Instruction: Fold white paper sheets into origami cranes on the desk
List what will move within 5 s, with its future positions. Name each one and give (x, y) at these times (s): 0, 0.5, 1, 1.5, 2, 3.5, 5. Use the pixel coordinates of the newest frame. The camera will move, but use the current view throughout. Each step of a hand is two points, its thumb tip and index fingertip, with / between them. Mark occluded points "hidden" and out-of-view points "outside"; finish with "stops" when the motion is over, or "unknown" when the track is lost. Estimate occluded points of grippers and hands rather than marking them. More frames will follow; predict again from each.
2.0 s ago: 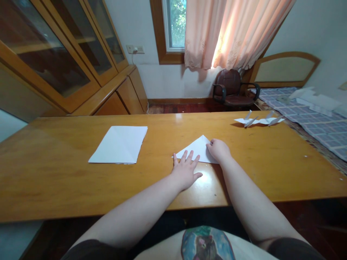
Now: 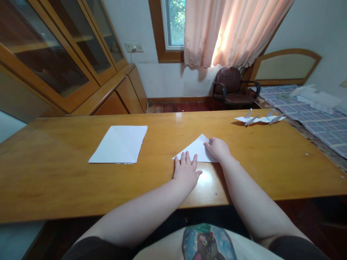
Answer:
white origami paper sheet: (200, 149) (200, 149) (200, 149) (200, 149) (200, 150) (189, 138) (189, 138)
right hand: (205, 143)/(209, 145) (205, 143)/(208, 145) (205, 143)/(209, 145) (205, 143)/(209, 144) (207, 141)/(210, 143) (195, 151)/(191, 150) (214, 144)/(212, 145)

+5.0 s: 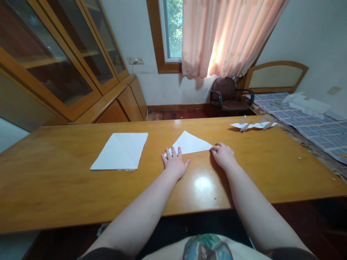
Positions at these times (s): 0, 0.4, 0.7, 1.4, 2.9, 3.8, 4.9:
right hand: (212, 149)/(210, 151) (200, 153)/(198, 146) (194, 158)/(192, 153) (200, 154)/(198, 146) unknown

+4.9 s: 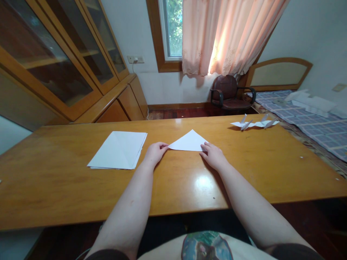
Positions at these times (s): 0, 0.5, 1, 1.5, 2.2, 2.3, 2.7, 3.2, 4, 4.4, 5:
white origami paper sheet: (191, 142) (190, 141) (187, 138) (188, 141) (189, 141) (190, 141) (190, 140) (192, 145) (191, 146) (189, 148) (184, 147)
right hand: (201, 153)/(201, 146) (200, 153)/(201, 146) (198, 145)/(199, 140) (192, 147)/(199, 135) (202, 139)/(200, 137) (204, 138)/(200, 137) (203, 141)/(199, 139) (212, 142)/(206, 142) (201, 142)/(201, 135) (195, 145)/(190, 142) (194, 165)/(188, 146)

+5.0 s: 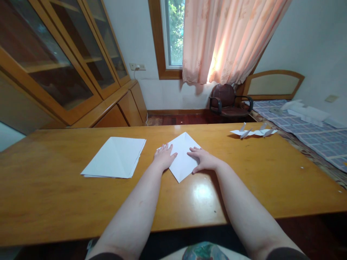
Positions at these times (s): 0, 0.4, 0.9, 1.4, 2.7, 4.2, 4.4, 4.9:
white origami paper sheet: (183, 155) (182, 152) (185, 147) (186, 148) (182, 147) stops
left hand: (177, 154)/(172, 145) (170, 169)/(172, 150) (170, 150)/(166, 143) (190, 165)/(190, 152) unknown
right hand: (194, 174)/(188, 153) (194, 164)/(192, 154) (199, 147)/(201, 151) (199, 147)/(201, 150) (191, 158)/(187, 156) (198, 150)/(199, 143) (198, 150)/(199, 144) (203, 147)/(209, 141)

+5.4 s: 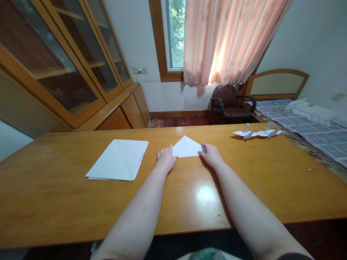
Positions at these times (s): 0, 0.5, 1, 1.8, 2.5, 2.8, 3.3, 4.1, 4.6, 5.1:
white origami paper sheet: (186, 147) (187, 146) (191, 148) (192, 158) (189, 161) (190, 161) (191, 161) (192, 151) stops
left hand: (177, 156)/(171, 144) (173, 153)/(173, 143) (171, 151)/(177, 149) (184, 160)/(184, 150) (184, 157)/(180, 147) unknown
right hand: (200, 151)/(202, 144) (202, 150)/(202, 143) (205, 146)/(204, 150) (191, 162)/(189, 151) (195, 154)/(199, 145) (203, 149)/(201, 145) (206, 161)/(202, 158) (207, 152)/(208, 155) (204, 149)/(206, 152) (206, 147)/(207, 151)

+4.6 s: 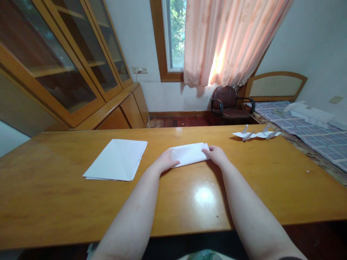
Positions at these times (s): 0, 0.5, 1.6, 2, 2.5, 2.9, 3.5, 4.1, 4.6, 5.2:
left hand: (179, 163)/(178, 152) (177, 158)/(181, 154) (190, 162)/(186, 151) (190, 162)/(186, 151) unknown

